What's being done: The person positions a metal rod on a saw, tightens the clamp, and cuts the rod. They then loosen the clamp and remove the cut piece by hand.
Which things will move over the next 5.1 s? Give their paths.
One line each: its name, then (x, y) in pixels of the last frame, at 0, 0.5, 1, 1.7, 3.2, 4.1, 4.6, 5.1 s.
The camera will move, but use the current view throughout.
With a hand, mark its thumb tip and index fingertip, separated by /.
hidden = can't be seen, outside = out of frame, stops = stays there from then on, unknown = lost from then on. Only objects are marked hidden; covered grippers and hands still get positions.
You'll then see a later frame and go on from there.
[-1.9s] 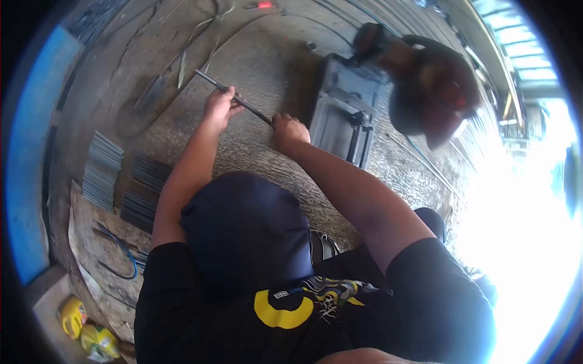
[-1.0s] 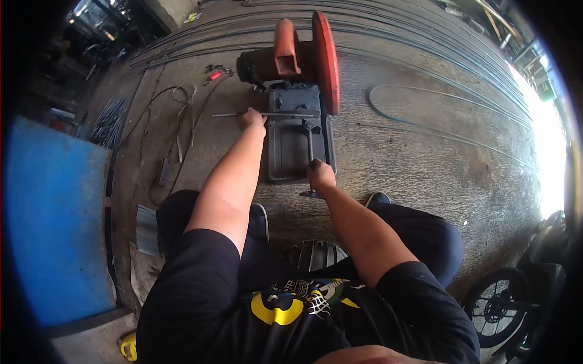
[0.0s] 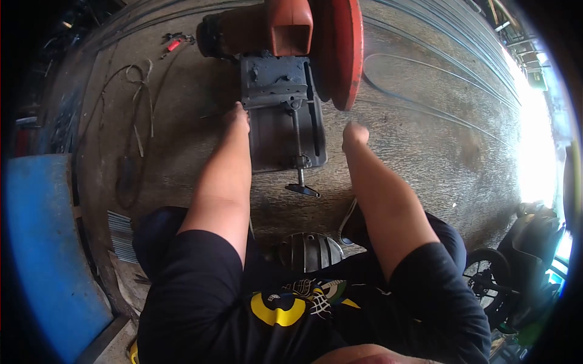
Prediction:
short metal rod: (252, 106) (261, 103) (233, 103) (256, 102) (256, 102) (253, 99) stops
long metal rod: (410, 110) (410, 110) (418, 105) (416, 101) (367, 126) (313, 89) (302, 89) (278, 92)
left hand: (238, 102)/(243, 110) (236, 102)/(234, 115) (252, 103)/(246, 103) (354, 110)/(344, 109) (252, 113)/(259, 114) (212, 104)/(218, 109) (221, 109)/(224, 110) (221, 104)/(221, 105)
right hand: (348, 144)/(351, 137) (362, 102)/(360, 106) (368, 99)/(365, 111) (365, 100)/(361, 99) (378, 114)/(374, 116) (351, 88)/(346, 90) (348, 87)/(340, 88) unknown

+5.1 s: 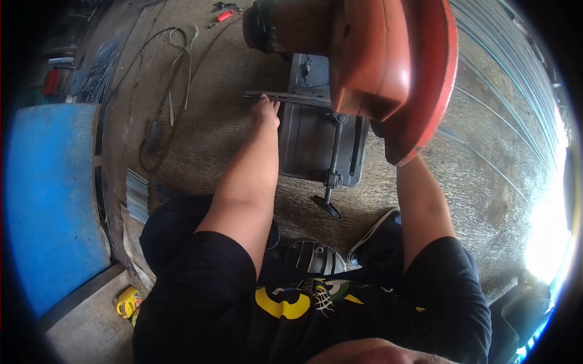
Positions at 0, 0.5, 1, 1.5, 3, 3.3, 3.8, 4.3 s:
orange chop saw: (364, 77) (364, 77) (364, 77) (364, 77) (364, 77) (364, 77) (350, 87) (347, 97)
short metal rod: (296, 96) (294, 96) (293, 96) (293, 96) (257, 94) (335, 105) (299, 98) (298, 97)
long metal rod: (328, 105) (333, 105) (336, 106) (341, 106) (357, 108) (355, 108) (357, 107) (316, 100)

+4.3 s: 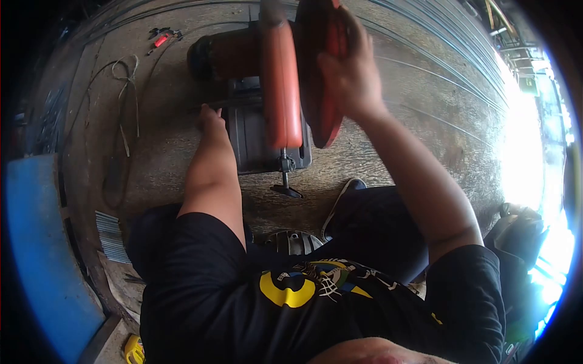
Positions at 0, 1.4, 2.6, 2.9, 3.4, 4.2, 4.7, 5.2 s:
orange chop saw: (278, 82) (276, 103) stops
long metal rod: (255, 100) (376, 98) stops
left hand: (202, 103)/(207, 107) (204, 103)/(211, 102) (211, 105)/(218, 111) (204, 101)/(209, 112) (204, 101)/(209, 112) (205, 101)/(209, 112) (200, 102)/(210, 101) (201, 100)/(210, 99)
right hand: (329, 57)/(350, 15) (318, 122)/(339, 86) stops

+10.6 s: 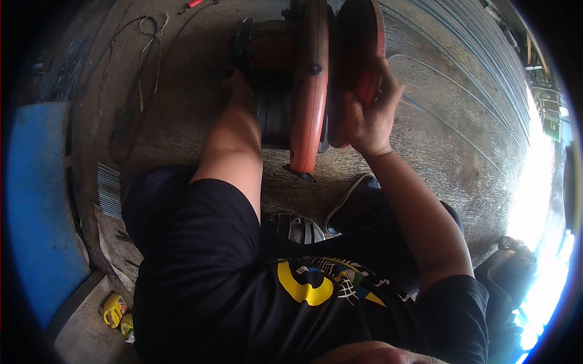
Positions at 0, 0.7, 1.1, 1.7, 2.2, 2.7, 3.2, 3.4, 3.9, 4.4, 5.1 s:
left hand: (235, 67)/(237, 73) (238, 69)/(234, 75) (238, 66)/(237, 72) (236, 65)/(235, 69) (241, 69)/(237, 69) (239, 68)/(239, 69) (241, 70)/(240, 70) (237, 69)/(240, 70) (236, 70)/(237, 68) (242, 76)/(236, 71) (237, 67)/(235, 67)

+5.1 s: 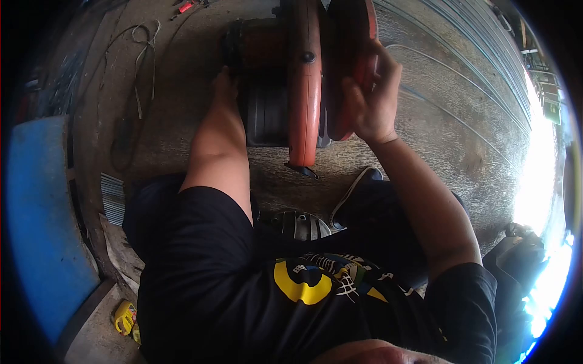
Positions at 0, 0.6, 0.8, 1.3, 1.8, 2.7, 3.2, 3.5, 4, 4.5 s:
short metal rod: (244, 70) (247, 71) (247, 71) (247, 70) (247, 69) hidden hidden hidden (232, 81) (230, 74)
left hand: (231, 68)/(230, 68) (230, 67)/(232, 69) (224, 66)/(226, 69) (221, 68)/(226, 69) (224, 66)/(229, 69) (238, 71)/(232, 72) (234, 72)/(230, 76) (234, 68)/(231, 75) (200, 80)/(204, 88) (203, 70)/(207, 77)
right hand: (350, 81)/(376, 44) (353, 71)/(377, 34) (353, 72)/(377, 36) (352, 74)/(377, 36) (352, 75)/(377, 36) (346, 91)/(374, 51) (342, 97)/(371, 62) (341, 98)/(371, 62) (339, 96)/(368, 61) (344, 97)/(371, 61)

